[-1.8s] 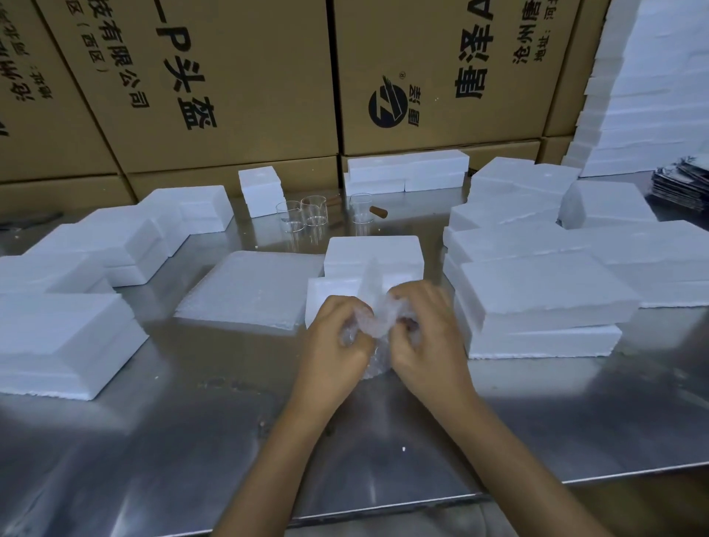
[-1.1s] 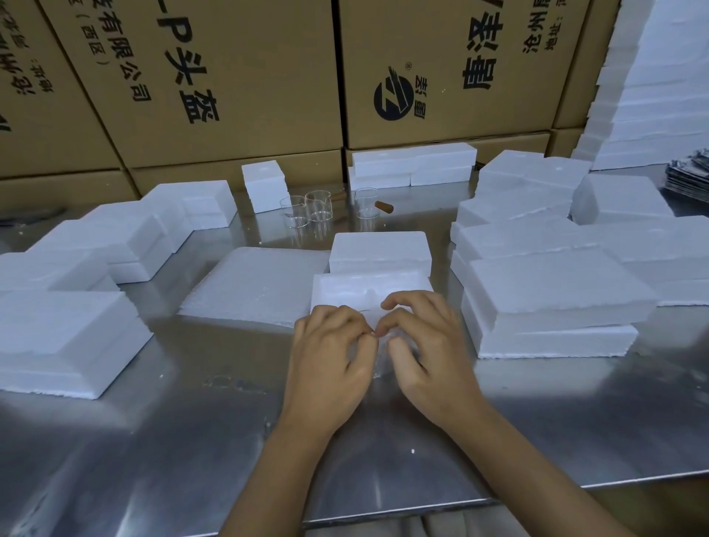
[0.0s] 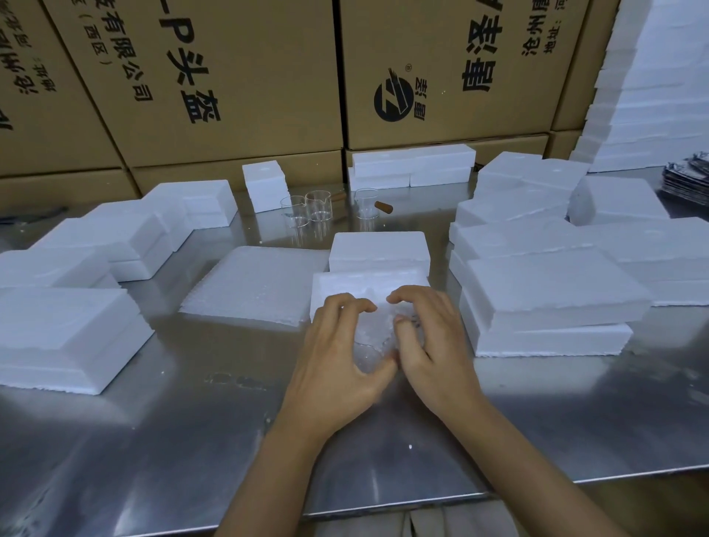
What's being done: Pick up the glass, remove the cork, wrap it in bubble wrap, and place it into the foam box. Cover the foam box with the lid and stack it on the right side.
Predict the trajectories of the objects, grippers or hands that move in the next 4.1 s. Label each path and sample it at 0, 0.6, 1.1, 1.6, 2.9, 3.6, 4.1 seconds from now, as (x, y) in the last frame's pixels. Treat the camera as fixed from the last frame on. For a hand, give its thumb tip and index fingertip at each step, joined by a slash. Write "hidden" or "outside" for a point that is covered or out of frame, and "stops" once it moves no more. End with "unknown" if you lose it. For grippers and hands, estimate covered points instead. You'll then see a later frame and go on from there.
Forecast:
bubble-wrapped glass cup: (377, 334) (360, 264) (362, 281) (355, 277) hidden hidden hidden
white foam box base: (366, 287) (366, 287) (366, 287) (366, 287) (366, 287) (366, 292) (388, 239)
white foam box lid: (379, 250) (379, 250) (379, 250) (367, 243) (366, 273) (357, 255) (390, 209)
left hand: (394, 351)/(379, 313) (365, 274)/(344, 230) (361, 289)/(346, 253) (355, 276)/(347, 249) (317, 263)/(312, 241) (360, 253)/(318, 242) (388, 212)/(364, 209)
right hand: (405, 317)/(389, 303) (400, 305)/(401, 281) (403, 268)/(405, 243) (384, 265)/(396, 230) (381, 298)/(376, 245) (383, 280)/(358, 226) (395, 226)/(374, 198)

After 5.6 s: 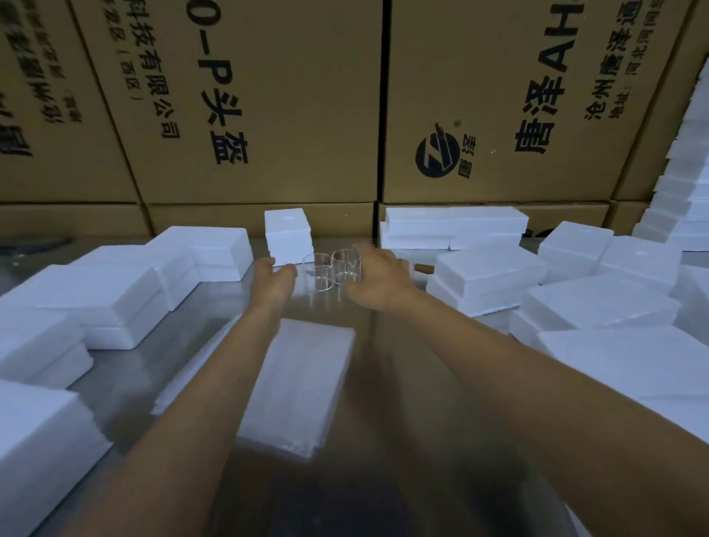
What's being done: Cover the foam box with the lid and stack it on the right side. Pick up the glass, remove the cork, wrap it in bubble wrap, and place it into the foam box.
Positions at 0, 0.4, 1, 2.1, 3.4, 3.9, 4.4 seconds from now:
white foam box base: (290, 251) (290, 251) (287, 233) (409, 463) (395, 447) stops
white foam box lid: (287, 225) (287, 225) (283, 190) (427, 392) (396, 351) (391, 355) (391, 355)
glass cup with wooden handle: (400, 267) (400, 267) (400, 267) (400, 267) (400, 267) (399, 271) (365, 236)
left hand: (290, 268)/(282, 259) (279, 235)/(268, 252) (279, 215)/(274, 215) (352, 343)/(346, 337) (329, 341)/(343, 327) (319, 323)/(332, 318) (309, 312)/(317, 299)
right hand: (346, 281)/(352, 250) (308, 211)/(315, 213) (297, 210)/(303, 219) (464, 430)/(487, 380) (448, 356)/(454, 322) (392, 278)/(392, 249) (376, 236)/(369, 230)

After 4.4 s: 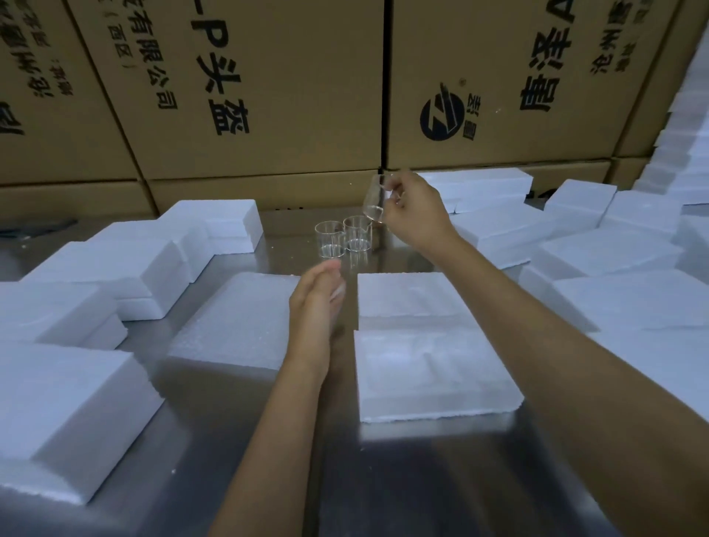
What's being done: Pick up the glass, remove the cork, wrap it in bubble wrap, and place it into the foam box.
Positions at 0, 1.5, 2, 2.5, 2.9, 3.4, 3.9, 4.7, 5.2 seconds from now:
glass cup with wooden handle: (380, 199) (426, 272) (425, 268) (436, 272) (436, 273) (430, 279) (426, 291) (415, 277) (425, 257)
left hand: (335, 274)/(341, 261) (413, 293)/(410, 258) (435, 297)/(406, 241) (445, 298)/(374, 223) (443, 306)/(420, 252) (440, 309)/(420, 245) (425, 313)/(426, 258) (422, 303)/(403, 251) (316, 282)/(317, 270)
right hand: (395, 197)/(387, 192) (412, 301)/(451, 258) (440, 285)/(425, 275) (434, 291)/(454, 265) (459, 283)/(426, 279) (443, 292)/(427, 280) (477, 271)/(464, 284) (463, 289)/(450, 284) (452, 289)/(438, 315)

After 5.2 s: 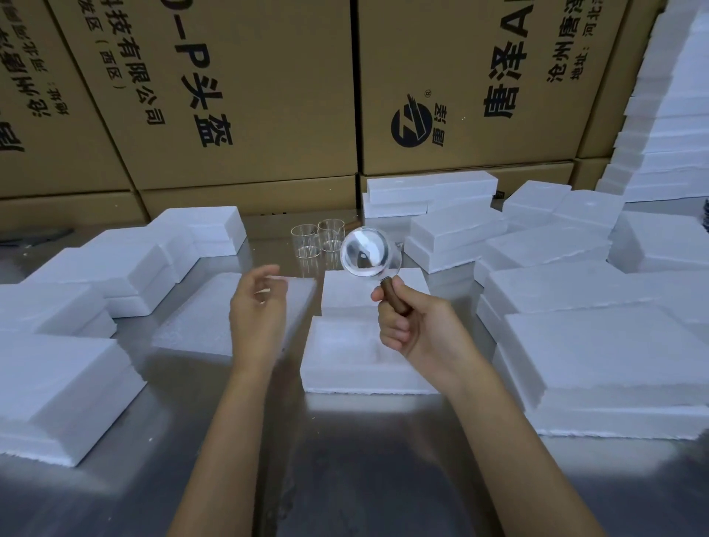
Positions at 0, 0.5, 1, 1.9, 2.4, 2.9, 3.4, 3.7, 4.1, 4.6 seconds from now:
glass cup with wooden handle: (369, 254) (379, 250) (369, 239) (408, 265) (394, 264) (376, 259) (359, 275) (326, 272) (320, 269) (370, 298)
clear bubble wrap bag: (219, 313) (232, 308) (281, 257) (383, 250) (417, 286) (408, 293) (385, 290) (360, 282) (340, 247) (391, 291)
left hand: (278, 278)/(278, 267) (275, 317)/(281, 318) (276, 281)/(277, 272) (374, 307)/(385, 298) (417, 345)/(433, 337) (320, 256)/(323, 246) (344, 256)/(336, 252) (311, 246)/(318, 247) (305, 253)/(310, 249) (369, 312)/(360, 271)
right hand: (388, 280)/(375, 301) (395, 278)/(375, 290) (381, 277)/(364, 280) (394, 285)/(383, 280) (393, 312)/(392, 319) (390, 312)/(360, 306) (384, 311)/(378, 308) (403, 270)/(391, 268) (349, 313)/(344, 287) (414, 300)/(403, 269)

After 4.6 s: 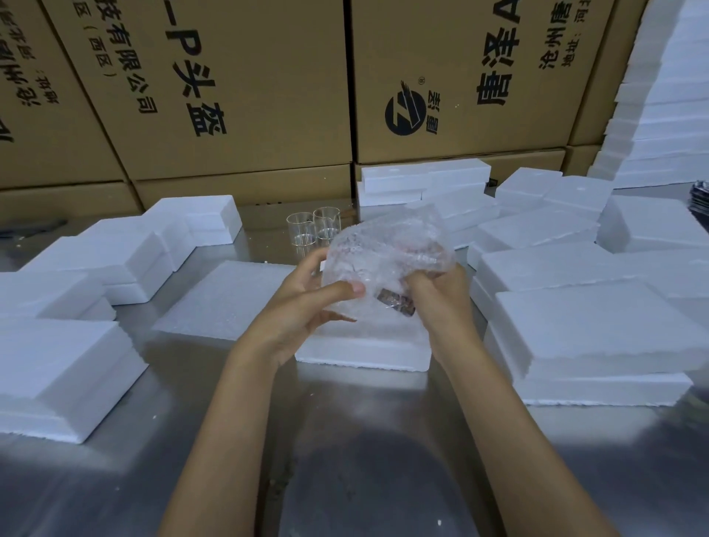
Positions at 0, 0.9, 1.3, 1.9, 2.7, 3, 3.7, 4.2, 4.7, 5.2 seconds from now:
white foam box lid: (346, 268) (346, 268) (346, 268) (346, 268) (346, 268) (346, 268) (346, 268) (365, 269) (362, 230) (366, 290)
glass cup with wooden handle: (366, 279) (366, 365) (366, 371) (364, 364) (342, 342) (344, 275) (358, 305) (351, 304) (351, 304) hidden
clear bubble wrap bag: (385, 264) (366, 338) (366, 361) (364, 357) (348, 339) (350, 273) (365, 304) (356, 302) (356, 302) hidden
left hand: (364, 291)/(356, 253) (351, 354)/(358, 339) (361, 364)/(374, 345) (367, 376)/(373, 388) (368, 353)/(331, 321) (368, 291)/(338, 241) (363, 313)/(355, 276) (317, 278)/(326, 256) (323, 288)/(341, 284) (304, 269)/(336, 276)
right hand: (408, 281)/(397, 251) (380, 353)/(377, 335) (392, 355)/(385, 377) (389, 358)/(376, 381) (434, 317)/(411, 332) (416, 331)/(414, 333) (415, 330)/(414, 330) (371, 280)/(368, 246) (373, 254)/(366, 202) (386, 314)/(359, 255)

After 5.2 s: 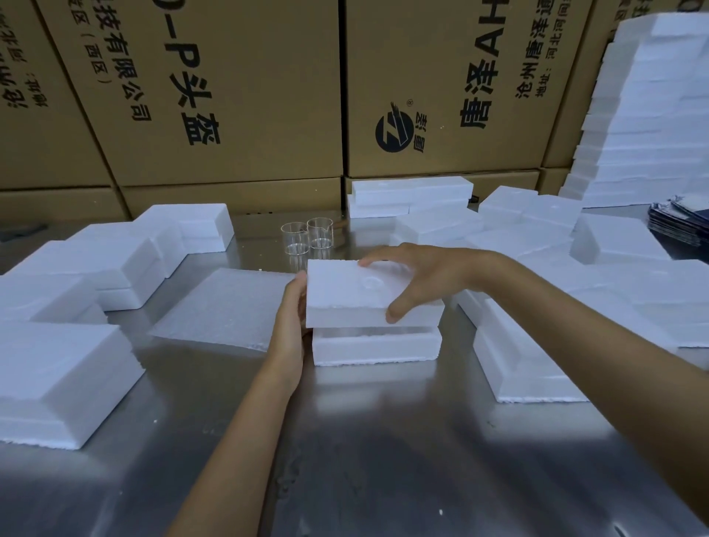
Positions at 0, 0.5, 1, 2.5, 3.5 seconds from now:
white foam box base: (376, 344) (376, 344) (379, 350) (390, 281) (402, 269)
white foam box lid: (371, 292) (376, 302) (379, 306) (389, 252) (399, 242)
left hand: (308, 274)/(337, 282) (320, 281)/(338, 290) (335, 288)/(342, 290) (348, 318)/(349, 305) (335, 318)/(346, 309)
right hand: (386, 317)/(359, 262) (388, 321)/(359, 274) (391, 331)/(366, 277) (408, 283)/(404, 239) (407, 255)/(413, 194)

